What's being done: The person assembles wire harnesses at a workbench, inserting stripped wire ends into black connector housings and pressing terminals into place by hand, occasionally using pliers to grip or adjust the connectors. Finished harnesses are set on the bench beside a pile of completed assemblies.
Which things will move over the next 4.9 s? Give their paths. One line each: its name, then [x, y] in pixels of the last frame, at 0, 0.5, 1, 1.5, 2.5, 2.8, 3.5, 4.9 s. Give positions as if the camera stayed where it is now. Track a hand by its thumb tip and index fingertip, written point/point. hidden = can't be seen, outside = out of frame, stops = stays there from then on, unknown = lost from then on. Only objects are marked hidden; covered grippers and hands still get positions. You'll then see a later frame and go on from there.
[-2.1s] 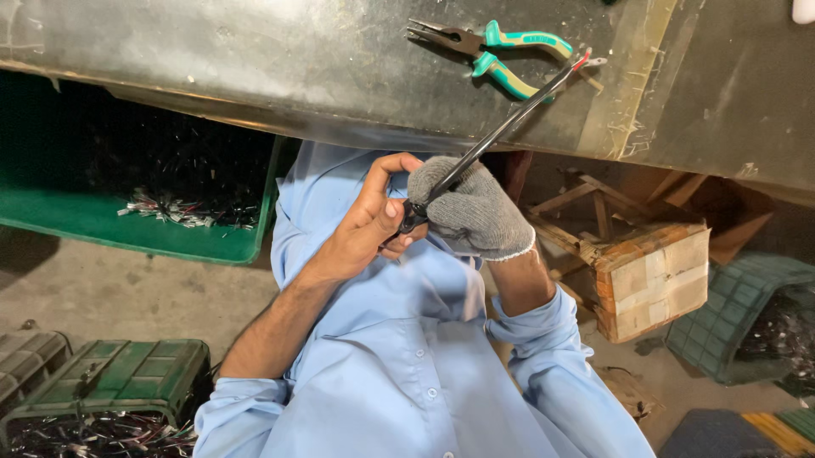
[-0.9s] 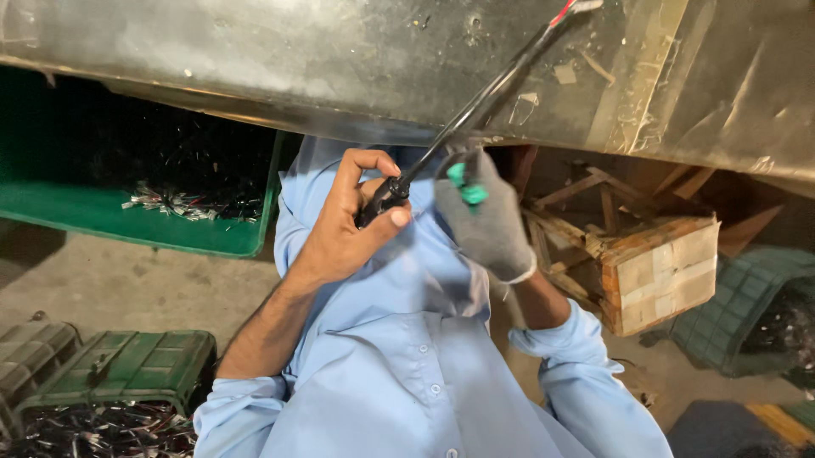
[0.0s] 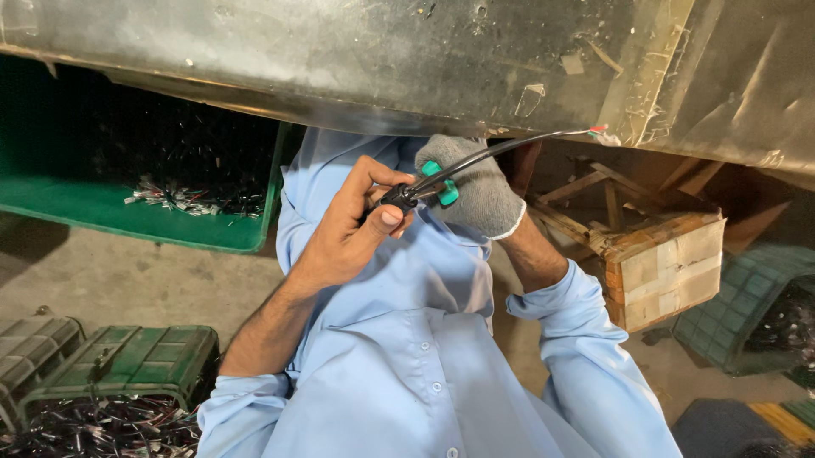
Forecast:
green-handled needle-nose pliers: [439, 183] [436, 197] [439, 199] [437, 196] [429, 194] [421, 188] [415, 187] [426, 183]
black wire harness with switch housing: [481, 155] [468, 113] [466, 110] [465, 109] [457, 109] [454, 105] [449, 104] [459, 134]
left hand: [396, 211]/[404, 187] [410, 199]/[386, 160] [409, 192]/[384, 151] [405, 187]/[386, 144] [394, 183]/[376, 144] [390, 178]/[370, 140] [373, 167]/[370, 137] [394, 196]/[385, 160]
right hand: [426, 188]/[426, 168] [412, 207]/[435, 190] [421, 210]/[433, 185] [419, 202]/[433, 180] [406, 204]/[425, 183] [400, 199]/[414, 169] [395, 200]/[410, 166] [409, 192]/[413, 166]

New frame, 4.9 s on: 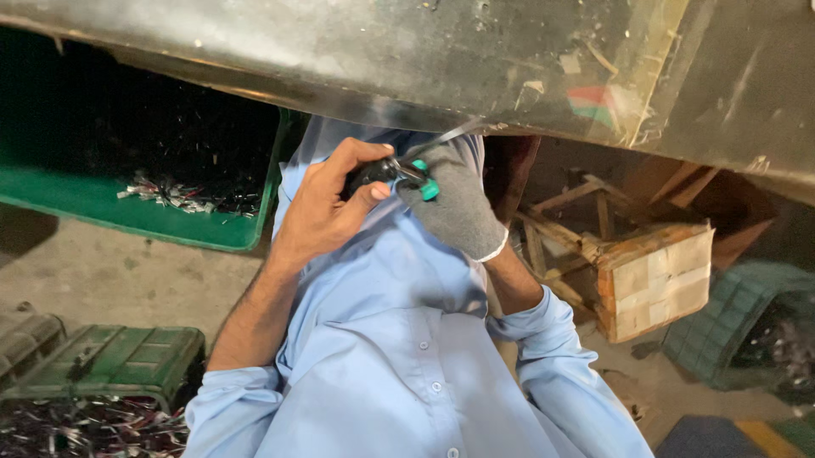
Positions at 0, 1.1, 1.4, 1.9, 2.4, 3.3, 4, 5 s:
green-handled needle-nose pliers: [424, 181] [426, 183] [429, 185] [431, 184] [424, 184] [443, 190] [439, 189] [434, 188]
black wire harness with switch housing: [458, 131] [462, 107] [462, 106] [464, 106] [463, 103] [501, 169] [473, 114] [467, 110]
left hand: [393, 190]/[384, 154] [401, 177]/[384, 138] [401, 177]/[383, 137] [409, 173]/[385, 134] [405, 178]/[380, 140] [407, 219]/[407, 185] [412, 193]/[390, 149] [411, 184]/[386, 143]
right hand: [407, 189]/[411, 163] [405, 191]/[417, 164] [404, 193]/[422, 173] [411, 188]/[427, 169] [403, 196]/[409, 168] [424, 195]/[430, 175] [414, 200]/[426, 171] [412, 194]/[432, 169]

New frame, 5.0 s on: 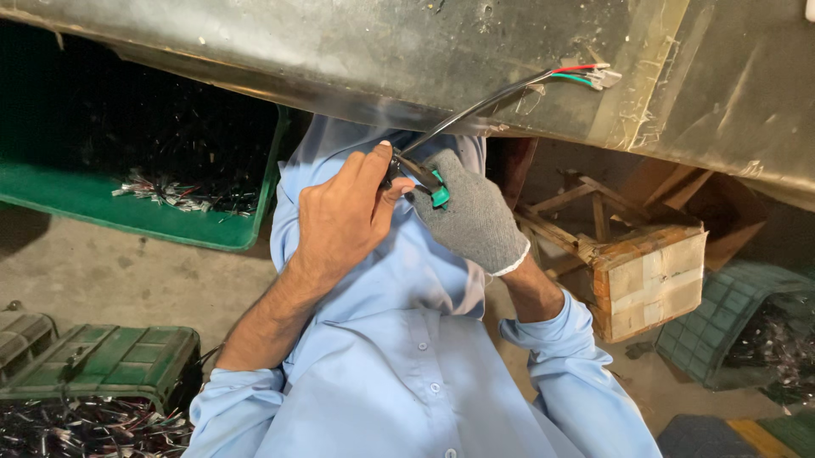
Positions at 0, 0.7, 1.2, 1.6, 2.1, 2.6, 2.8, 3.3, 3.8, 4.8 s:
green-handled needle-nose pliers: [434, 188] [424, 189] [502, 74] [507, 49] [488, 39] [491, 31] stops
black wire harness with switch housing: [469, 111] [427, 100] [153, 191] [126, 180] hidden hidden hidden hidden hidden hidden
black wire harness with switch housing: hidden hidden hidden hidden hidden hidden [270, 78] [418, 148] [419, 163] [536, 140]
left hand: [412, 184]/[388, 143] [378, 182]/[344, 145] [153, 181]/[155, 164] [99, 161]/[108, 135] outside unknown
right hand: [413, 194]/[432, 169] [400, 205]/[408, 162] [462, 95]/[500, 50] [466, 76]/[506, 25] [446, 57]/[493, 10] [466, 46]/outside [457, 139]/[490, 99] [440, 168]/[439, 147] [422, 183]/[423, 148] [452, 159]/[444, 153]

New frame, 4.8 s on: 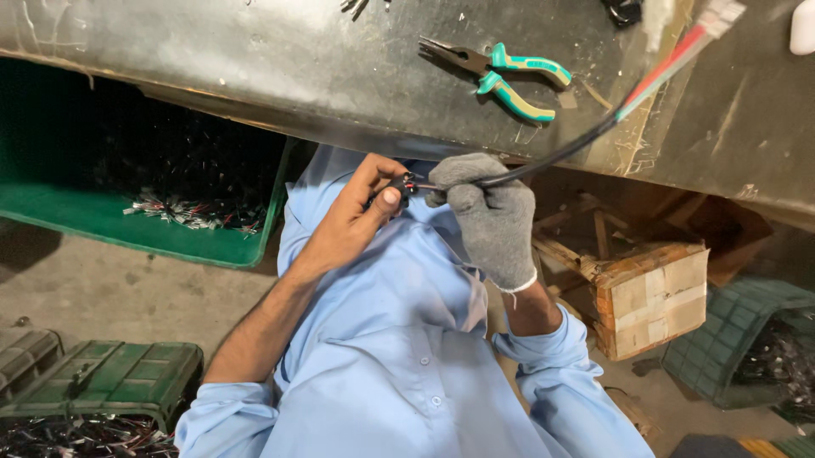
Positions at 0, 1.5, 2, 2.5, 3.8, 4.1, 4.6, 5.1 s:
black wire harness with switch housing: [535, 167] [539, 196] [499, 165] [494, 159] [503, 175] [505, 179] [496, 168] [474, 150]
left hand: [399, 192]/[404, 180] [416, 226]/[424, 204] [426, 225]/[428, 197] [424, 219]/[430, 198] [408, 218]/[443, 197] [411, 220]/[443, 204] [401, 215]/[432, 195] [391, 203]/[418, 185]
right hand: [455, 184]/[447, 179] [423, 231]/[436, 210] [433, 216]/[445, 196] [433, 213]/[440, 197] [440, 231]/[441, 209] [438, 236]/[439, 216] [431, 229]/[433, 211] [468, 161]/[489, 122]

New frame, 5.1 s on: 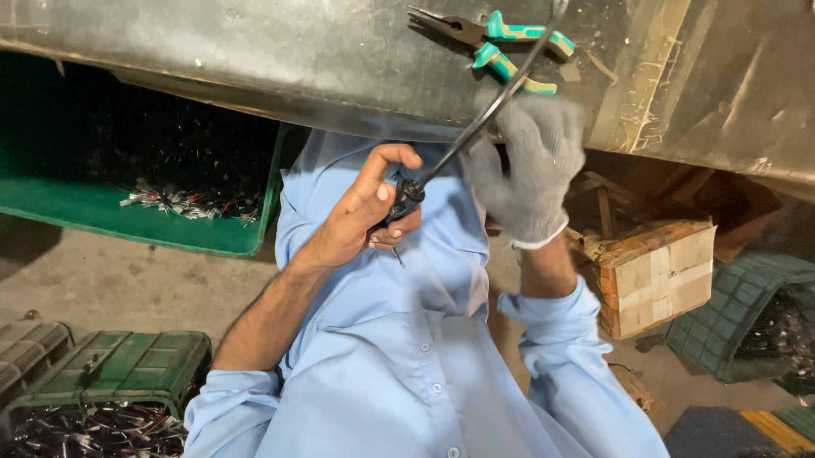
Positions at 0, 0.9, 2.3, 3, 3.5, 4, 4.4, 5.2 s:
green-handled needle-nose pliers: [488, 41] [429, 196] [431, 207] [424, 199] [419, 196] stops
black wire harness with switch housing: [471, 130] [481, 122] [450, 102] [449, 97] [450, 96] [443, 94] [442, 96] [437, 91]
left hand: [386, 188]/[414, 168] [405, 212]/[396, 176] [402, 203]/[376, 162] [394, 190]/[376, 151] [390, 183]/[372, 146] [388, 186]/[367, 147] [385, 184]/[367, 147] [382, 181]/[353, 146]
right hand: [465, 142]/[487, 99] [415, 197]/[415, 172] [408, 215]/[424, 191] [405, 209]/[416, 185] [397, 206]/[412, 178] [397, 208]/[406, 177] [398, 206]/[410, 180] [392, 203]/[402, 180]

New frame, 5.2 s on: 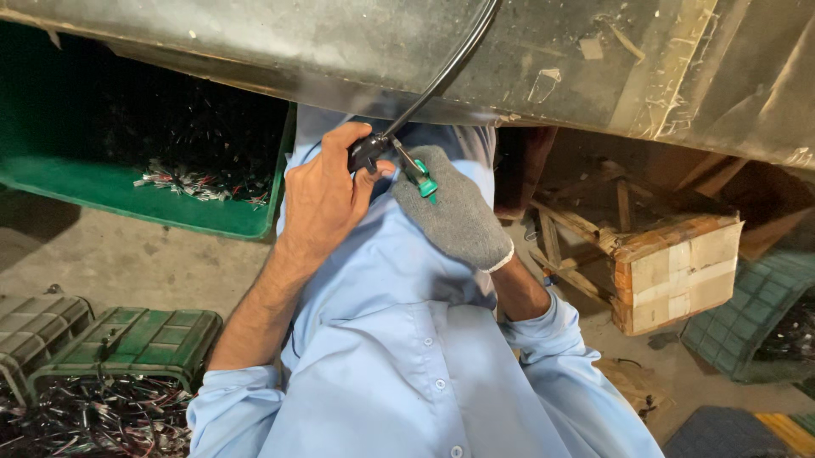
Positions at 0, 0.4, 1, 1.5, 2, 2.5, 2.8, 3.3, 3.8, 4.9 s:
green-handled needle-nose pliers: [422, 178] [419, 176] [428, 176] [431, 180] [446, 183] [445, 182] [436, 179] [430, 173] [441, 177] [431, 178]
black wire harness with switch housing: [448, 70] [451, 75] [462, 81] [497, 144] [503, 156] [504, 148] [483, 80] [475, 69] [504, 145] [475, 85]
left hand: [388, 165]/[359, 128] [392, 164]/[372, 130] [394, 175]/[370, 139] [389, 209]/[392, 172] [403, 225]/[405, 181] [403, 216]/[401, 172] [403, 173]/[386, 137] [407, 162]/[383, 121] [411, 202]/[407, 165] [409, 165]/[385, 124]
right hand: [398, 189]/[410, 165] [399, 186]/[413, 163] [405, 185]/[415, 159] [417, 187]/[418, 164] [423, 189]/[431, 162] [426, 187]/[426, 163] [415, 189]/[428, 159] [407, 183]/[418, 160] [423, 180]/[428, 157] [406, 185]/[421, 163]

